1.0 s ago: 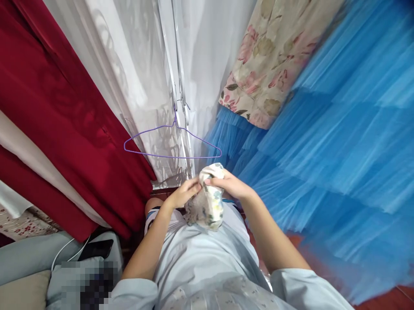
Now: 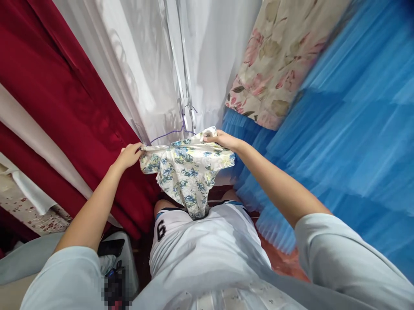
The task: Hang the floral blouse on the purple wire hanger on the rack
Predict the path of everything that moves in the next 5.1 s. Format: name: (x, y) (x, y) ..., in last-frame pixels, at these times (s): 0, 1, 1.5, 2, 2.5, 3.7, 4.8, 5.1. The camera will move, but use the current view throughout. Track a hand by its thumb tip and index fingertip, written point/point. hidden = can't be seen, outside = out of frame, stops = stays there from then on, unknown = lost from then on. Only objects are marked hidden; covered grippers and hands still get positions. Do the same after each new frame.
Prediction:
white blouse with blue floral print: (188, 172) (188, 175) (160, 186) (193, 172) (198, 177) (202, 170) stops
purple wire hanger: (176, 140) (166, 145) (178, 139) (196, 130) (196, 143) (200, 142) stops
left hand: (143, 152)/(146, 151) (157, 143)/(157, 147) unknown
right hand: (203, 141)/(201, 139) (201, 147)/(193, 154) (223, 159)/(218, 164) (242, 138)/(238, 145) (245, 167)/(244, 165) (201, 191)/(203, 195) (204, 151)/(207, 156) (203, 153)/(205, 156)

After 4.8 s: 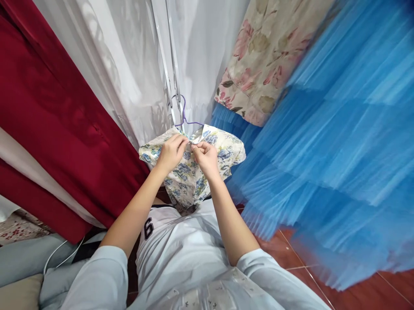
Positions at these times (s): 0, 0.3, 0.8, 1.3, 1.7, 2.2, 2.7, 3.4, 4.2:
white blouse with blue floral print: (190, 168) (189, 167) (184, 160) (205, 168) (202, 184) (204, 188) (186, 185) (185, 175) (183, 172)
left hand: (188, 141)/(189, 144) (183, 130)/(184, 134) (122, 145)/(127, 149) (179, 171)/(178, 173) (198, 165)/(199, 168) (193, 194)/(193, 188) (143, 173)/(144, 174) (139, 172)/(138, 173) (143, 131)/(140, 125)
right hand: (192, 146)/(194, 151) (191, 148)/(193, 152) (189, 163)/(192, 167) (213, 167)/(216, 171) (208, 184)/(204, 181) (204, 167)/(201, 172) (215, 173)/(209, 166) (206, 142)/(205, 141) (227, 143)/(224, 152)

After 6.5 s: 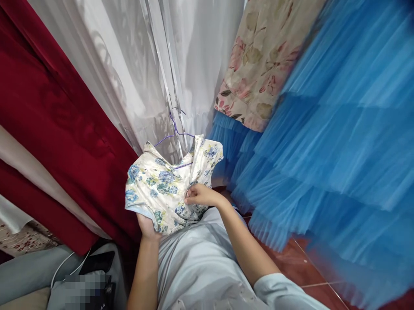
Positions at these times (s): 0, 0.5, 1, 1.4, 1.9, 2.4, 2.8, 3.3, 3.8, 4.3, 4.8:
white blouse with blue floral print: (171, 188) (177, 182) (178, 177) (178, 177) (182, 174) (182, 173) (182, 176) (181, 176) (185, 179) (183, 176) (193, 191)
left hand: (147, 199)/(159, 189) (167, 199)/(151, 193) (190, 200)/(195, 198) (192, 198)/(195, 198) (181, 151)/(178, 153) (176, 150)/(175, 150) (177, 154)/(178, 154) (187, 193)/(189, 193) (173, 156)/(152, 142) (134, 162)/(136, 156) (177, 176)/(179, 176)
right hand: (185, 201)/(188, 201) (191, 198)/(193, 203) (193, 199)/(196, 206) (193, 202)/(195, 198) (189, 202)/(195, 205) (190, 187)/(190, 183) (178, 147)/(178, 150) (185, 135)/(186, 141) (186, 143)/(195, 145) (218, 142)/(216, 142) (215, 166)/(216, 166)

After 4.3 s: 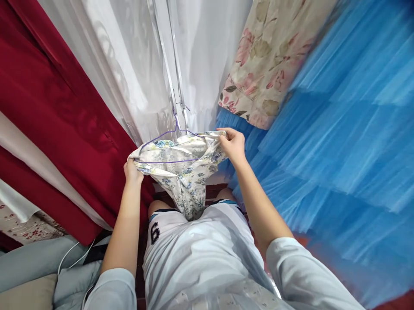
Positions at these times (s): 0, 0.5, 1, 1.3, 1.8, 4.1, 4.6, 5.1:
white blouse with blue floral print: (184, 172) (194, 187) (201, 194) (209, 184) (190, 181) (184, 172) (139, 200) (188, 170)
purple wire hanger: (176, 146) (176, 146) (176, 146) (176, 146) (176, 146) (160, 141) (140, 173) (194, 135)
left hand: (136, 157)/(139, 151) (179, 172)/(181, 172) (193, 180)/(200, 177) (193, 191)/(188, 196) (155, 169)/(158, 176) (156, 141)/(154, 145) (163, 135)/(173, 148) unknown
right hand: (221, 138)/(219, 139) (217, 163)/(218, 163) (199, 192)/(199, 194) (224, 162)/(228, 164) (204, 142)/(202, 140) (215, 121)/(203, 130) (194, 173)/(190, 163) (232, 144)/(228, 153)

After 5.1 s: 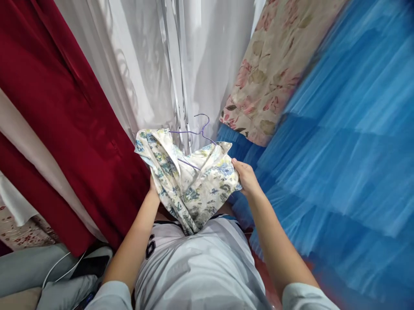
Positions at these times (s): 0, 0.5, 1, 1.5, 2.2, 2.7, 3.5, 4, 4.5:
white blouse with blue floral print: (189, 183) (189, 188) (191, 184) (191, 184) (195, 180) (194, 180) (196, 178) (193, 184) (194, 185)
purple wire hanger: (196, 150) (187, 159) (190, 158) stops
right hand: (231, 160)/(227, 168) (238, 167)/(237, 167) (190, 211)/(193, 210) (190, 211)/(191, 213) (194, 212)/(195, 216) (193, 214)/(195, 214) (205, 209)/(208, 210) (191, 160)/(188, 159) (189, 159)/(190, 162)

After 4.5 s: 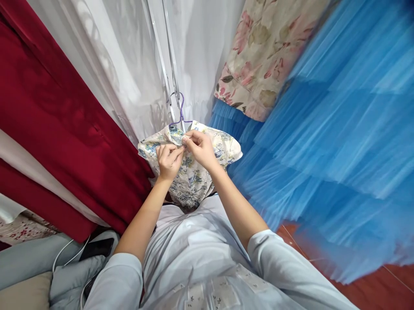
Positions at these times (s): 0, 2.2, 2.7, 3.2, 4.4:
white blouse with blue floral print: (190, 166) (190, 185) (188, 188) (195, 206) (185, 164)
left hand: (183, 151)/(184, 151) (172, 163)/(174, 161) unknown
right hand: (183, 138)/(184, 142) (223, 167)/(227, 172) (195, 194)/(194, 191) unknown

